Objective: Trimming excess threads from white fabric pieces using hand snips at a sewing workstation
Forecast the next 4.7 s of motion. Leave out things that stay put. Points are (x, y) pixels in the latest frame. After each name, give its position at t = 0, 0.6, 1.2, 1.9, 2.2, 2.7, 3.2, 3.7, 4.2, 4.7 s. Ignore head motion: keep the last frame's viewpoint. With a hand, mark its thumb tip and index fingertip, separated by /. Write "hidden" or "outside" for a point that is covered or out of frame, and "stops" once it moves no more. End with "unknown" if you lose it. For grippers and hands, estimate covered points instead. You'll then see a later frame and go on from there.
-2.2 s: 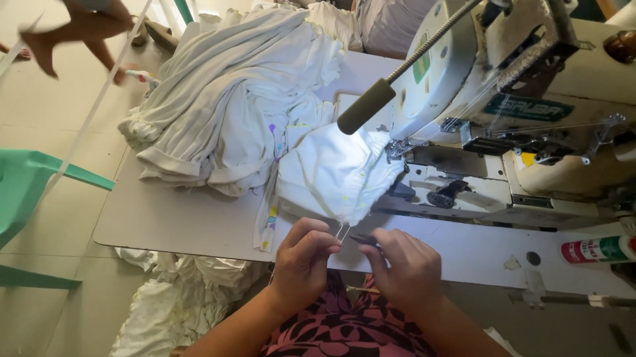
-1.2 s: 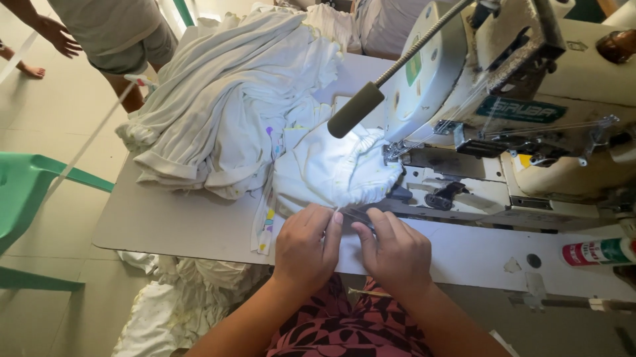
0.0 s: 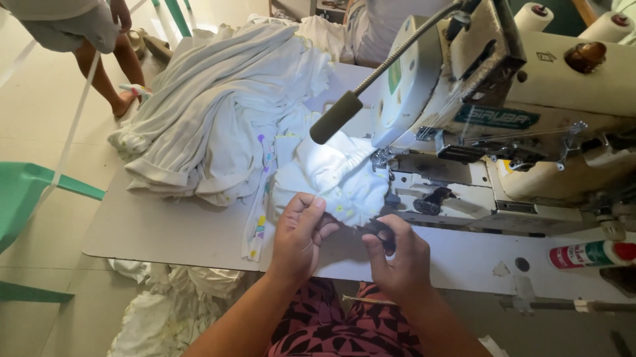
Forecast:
white fabric garment with elastic hem: (330, 184) (336, 177) (331, 205) (346, 205) (345, 205) (345, 202) (336, 161) (333, 149) (332, 187) (339, 197)
dark metal thread snips: (380, 232) (408, 229) (452, 251) stops
left hand: (321, 202)/(324, 213) (320, 195)/(327, 195) (303, 243)/(278, 254) (371, 198)/(373, 205) (357, 189)/(357, 178) (347, 193)/(356, 162) (353, 152)/(348, 121) (336, 123)/(344, 109) (364, 248)/(342, 259) (352, 195)/(357, 177)
right hand: (366, 239)/(379, 218) (414, 240)/(414, 227) (373, 233)/(373, 218) (375, 280)/(371, 279) (385, 277)/(385, 273) (392, 280)/(390, 278) (382, 229)/(382, 225) (385, 194)/(381, 187) (357, 263)/(351, 255) (378, 277)/(373, 269)

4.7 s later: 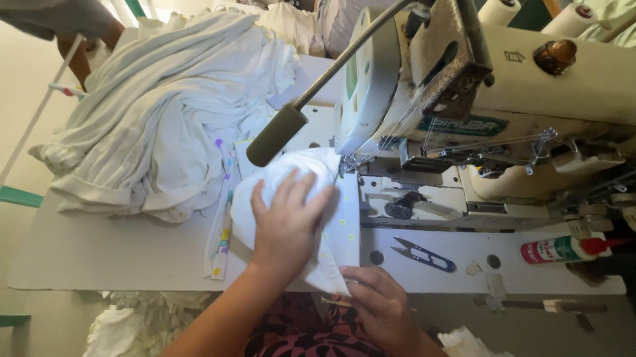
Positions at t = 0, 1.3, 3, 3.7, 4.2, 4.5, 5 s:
white fabric garment with elastic hem: (301, 213) (300, 165) (288, 161) (287, 158) (278, 157) stops
left hand: (318, 206)/(322, 187) (311, 145)/(313, 118) (328, 159)/(322, 150) (327, 153)/(320, 153) (328, 150)/(321, 134) (335, 144)/(331, 134) (335, 151)/(328, 145)
right hand: (348, 293)/(342, 285) (348, 226)/(346, 213) unknown

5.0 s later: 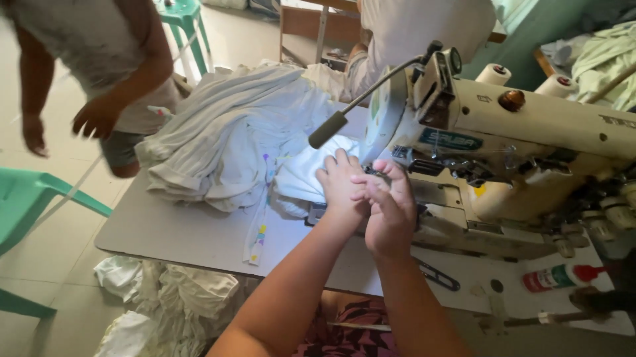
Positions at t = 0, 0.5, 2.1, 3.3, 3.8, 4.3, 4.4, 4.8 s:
white fabric garment with elastic hem: (311, 175) (308, 152) (309, 153) (285, 184) (304, 196) (314, 248) stops
dark metal thread snips: (433, 274) (433, 274) (433, 274) (353, 226) (350, 237) (377, 250) (378, 250) (383, 258)
left hand: (359, 173)/(353, 168) (361, 156)/(364, 154) (332, 127)/(342, 135) (281, 171)/(279, 173) (295, 200)/(291, 202) (318, 252)/(314, 234) (323, 241)/(323, 254) (321, 235)/(323, 252)
right hand: (372, 187)/(378, 168) (368, 231)/(368, 222) (372, 226)/(369, 214) (351, 236)/(362, 223) (321, 240)/(338, 225) (354, 255)/(343, 266) (359, 252)/(347, 266) (377, 267)/(370, 246)

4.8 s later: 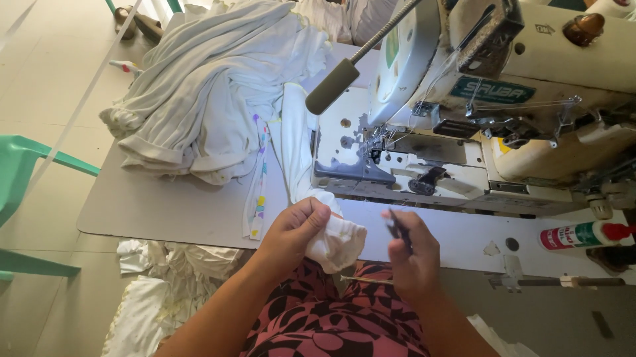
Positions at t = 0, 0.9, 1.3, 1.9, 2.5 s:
white fabric garment with elastic hem: (320, 223) (321, 212) (326, 212) (322, 209) (324, 206)
dark metal thread snips: (399, 231) (386, 243) (405, 240) (404, 244) (392, 237)
left hand: (328, 209)/(332, 227) (339, 210)/(335, 231) (345, 212)/(341, 233) (339, 208)/(335, 230) (337, 204)/(337, 225)
right hand: (395, 244)/(383, 216) (377, 250)/(389, 242) (381, 262)/(390, 221) (395, 256)/(395, 235) (384, 248)/(392, 228)

